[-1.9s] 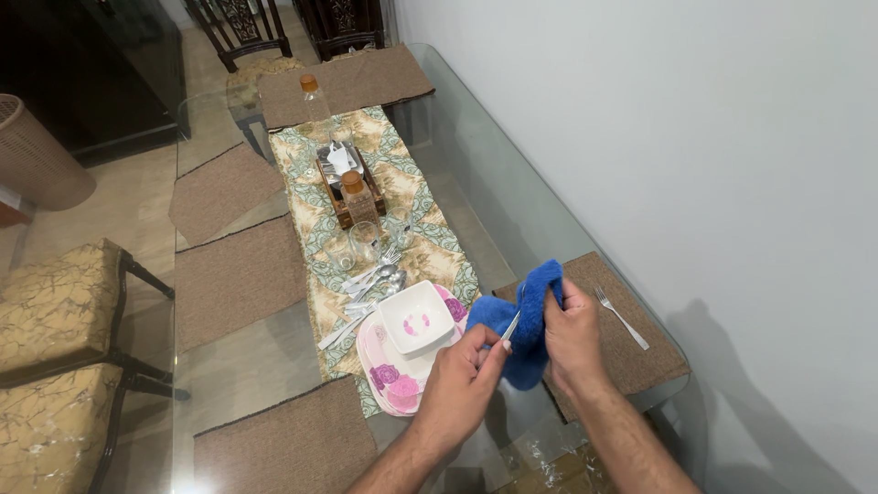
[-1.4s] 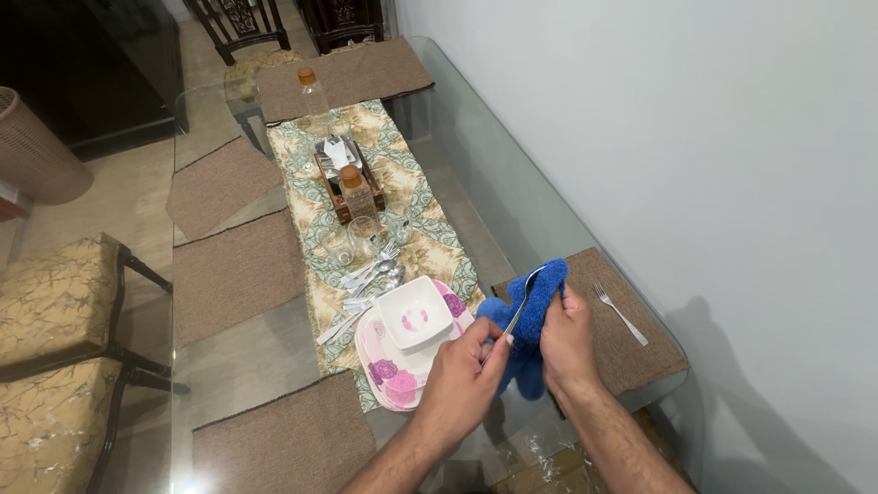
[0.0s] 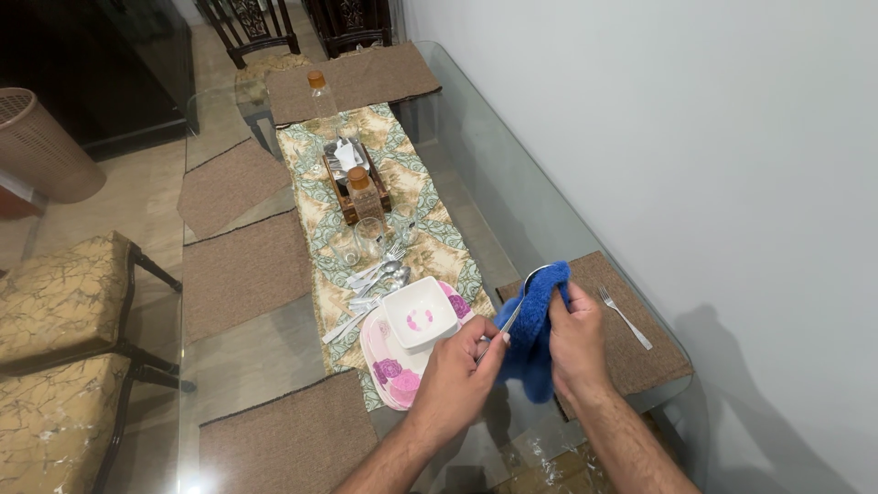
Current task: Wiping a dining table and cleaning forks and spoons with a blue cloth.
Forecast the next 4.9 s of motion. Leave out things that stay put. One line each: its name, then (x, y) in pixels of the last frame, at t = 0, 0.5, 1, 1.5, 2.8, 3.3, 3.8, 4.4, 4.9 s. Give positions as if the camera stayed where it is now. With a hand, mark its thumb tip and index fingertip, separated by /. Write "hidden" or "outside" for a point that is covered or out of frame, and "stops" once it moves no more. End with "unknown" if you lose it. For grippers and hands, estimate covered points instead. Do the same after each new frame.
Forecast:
blue cloth: (532, 332) (529, 328) (526, 323) (526, 328) (508, 343) (512, 334) (508, 332) (498, 351) (481, 336)
steel spoon: (516, 307) (516, 308) (516, 305) (519, 304) (534, 283) (543, 266) (589, 275) (543, 273) (457, 295)
left hand: (504, 339)/(497, 352) (505, 339)/(499, 351) (503, 333)/(497, 345) (506, 337)/(500, 346) (488, 331)/(492, 364) (503, 344)/(495, 364) (479, 341)/(485, 340) (484, 335)/(490, 312) (467, 319)/(469, 298)
right hand: (547, 284)/(535, 284) (543, 284)/(531, 279) (544, 278)/(531, 274) (544, 285)/(525, 281) (525, 300)/(511, 294) (521, 306)/(510, 299) (537, 298)/(533, 290) (514, 318)/(511, 306) (486, 350)/(476, 341)

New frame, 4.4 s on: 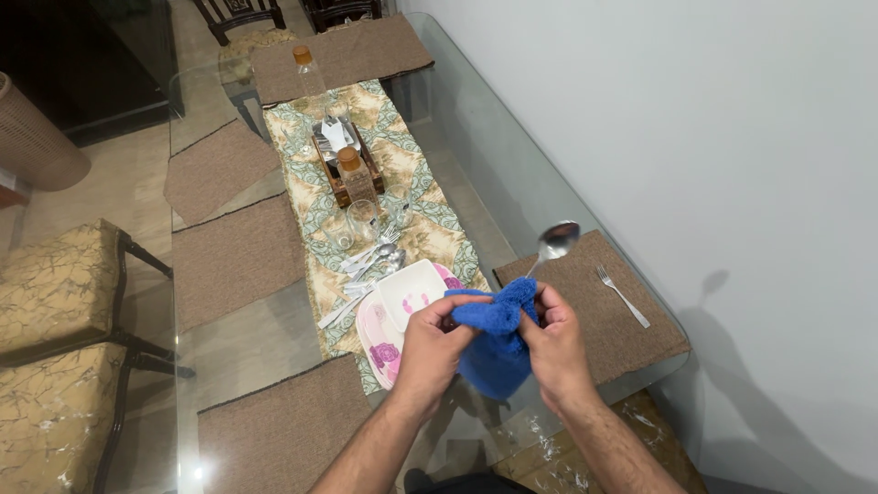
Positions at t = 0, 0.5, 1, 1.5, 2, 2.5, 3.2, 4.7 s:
blue cloth: (495, 336) (479, 322) (471, 338) (475, 341) (471, 340) (472, 344) (458, 344) (447, 351)
steel spoon: (540, 258) (454, 281) (428, 281) (418, 279) (425, 274) (422, 267) (423, 261) hidden
left hand: (481, 321)/(487, 297) (464, 305)/(467, 284) (443, 296)/(448, 280) (437, 293)/(440, 288) (443, 293)/(447, 281) (444, 297)/(452, 281) (412, 276)/(405, 253) (418, 284)/(416, 269)
right hand: (512, 304)/(509, 292) (483, 335)/(473, 327) (481, 344)/(473, 343) (484, 344)/(487, 352) (482, 336)/(474, 332) (478, 343)/(470, 345) (472, 355)/(464, 359) (472, 377)/(462, 381)

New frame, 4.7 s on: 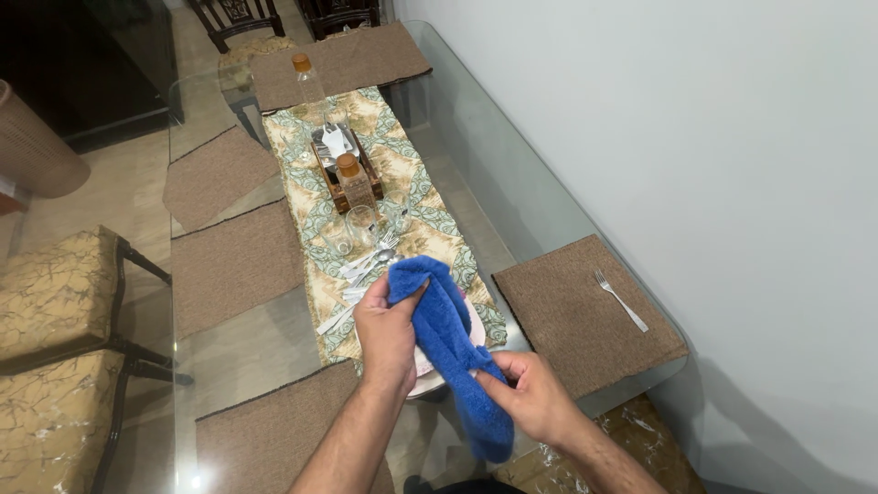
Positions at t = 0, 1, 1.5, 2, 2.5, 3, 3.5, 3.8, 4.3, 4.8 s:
blue cloth: (450, 350) (457, 354) (461, 341) (467, 347) (469, 350) (481, 347) (521, 364) (563, 381) (614, 378) (623, 359)
steel spoon: hidden hidden (425, 257) (437, 260) (444, 262) (457, 262) (508, 276) (547, 291) (603, 300) (606, 293)
left hand: (420, 282)/(418, 268) (421, 281)/(430, 281) (429, 274)/(439, 277) (450, 287)/(456, 287) (456, 287)/(467, 292) (473, 292)/(483, 297) (527, 324)/(534, 332) (565, 339)/(573, 354) (603, 366)/(595, 371) (615, 334)/(606, 349)
right hand: (475, 376)/(465, 380) (476, 364)/(464, 367) (471, 366)/(461, 368) (471, 357)/(462, 356) (477, 359)/(468, 355) (486, 353)/(478, 346) (531, 350)/(522, 335) (582, 356)/(574, 347) (633, 343)/(622, 340) (636, 324)/(628, 322)

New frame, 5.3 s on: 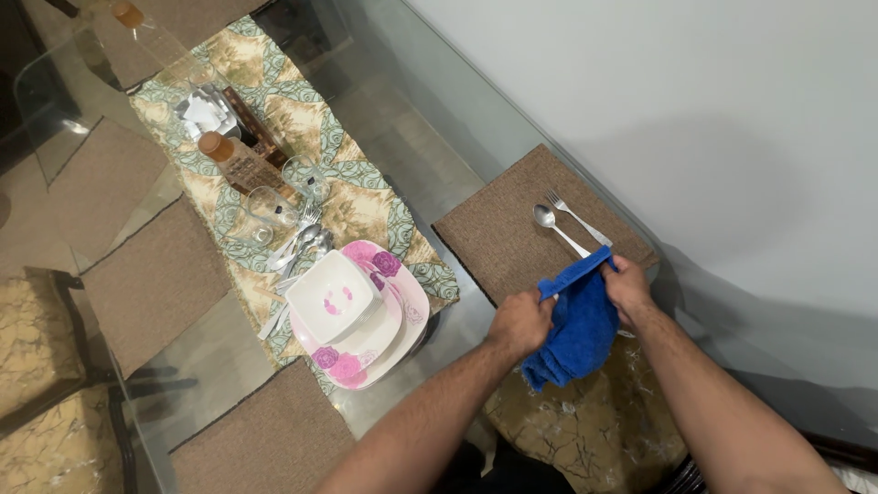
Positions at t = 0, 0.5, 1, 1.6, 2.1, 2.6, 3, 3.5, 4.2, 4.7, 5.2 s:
blue cloth: (576, 318) (587, 322) (593, 324) (588, 328) (598, 335) (520, 366) (425, 378) (415, 395) (356, 412) (364, 377) (367, 346)
left hand: (554, 298)/(547, 309) (562, 299)/(551, 308) (563, 298)/(554, 306) (562, 300)/(553, 311) (562, 312)/(561, 323) (436, 365)/(457, 360) (328, 420)/(350, 417) outside (264, 330)/(273, 327) (302, 285)/(303, 277) (307, 275)/(304, 271)
right hand: (598, 261)/(590, 262) (605, 258)/(596, 255) (610, 259)/(602, 257) (612, 270)/(615, 277) (641, 288)/(638, 294) (574, 328)/(559, 325) (495, 327)/(479, 321) (465, 340)/(445, 337) (387, 366)/(357, 369) (394, 335)/(374, 330) (403, 297)/(375, 302)

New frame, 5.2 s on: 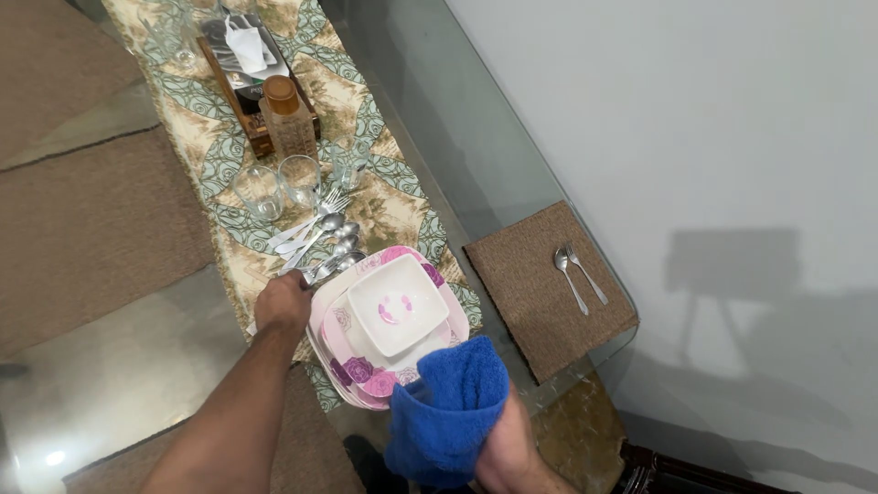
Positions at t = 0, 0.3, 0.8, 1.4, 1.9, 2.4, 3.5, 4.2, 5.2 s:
blue cloth: (446, 412) (445, 392) (444, 391) (428, 423) (417, 460) outside outside outside outside
steel fork: (329, 270) (330, 270) (332, 282) (316, 326) (313, 431) (292, 460) outside outside outside
left hand: (311, 292)/(304, 286) (310, 290)/(306, 287) (317, 304)/(312, 303) (302, 365)/(297, 360) (319, 459)/(318, 443) outside/(292, 491) outside outside outside
right hand: (497, 365)/(454, 362) (493, 343)/(449, 345) (491, 326)/(448, 326) (481, 337)/(437, 344) (459, 362)/(399, 369) (392, 410)/(333, 439) (347, 466)/(325, 443) outside/(291, 490) (296, 460)/(288, 446)

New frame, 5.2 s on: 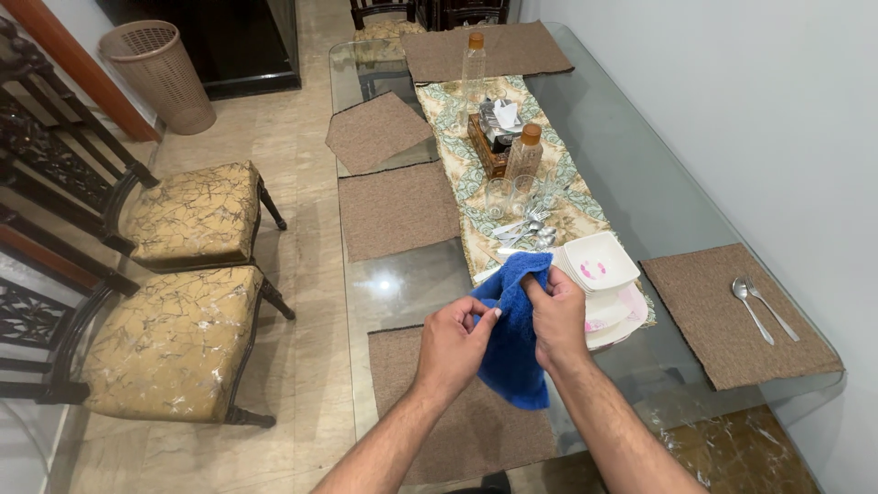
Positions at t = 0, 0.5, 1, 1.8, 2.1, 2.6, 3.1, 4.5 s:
steel fork: (495, 312) (490, 304) (489, 284) (496, 290) (496, 297) (496, 277) stops
right hand: (524, 271)/(520, 265) (515, 270)/(509, 267) (544, 268)/(531, 264) (522, 277)/(516, 276) (533, 267)/(528, 270) (527, 273)/(516, 274) (517, 279)/(510, 282) (526, 277)/(514, 273)

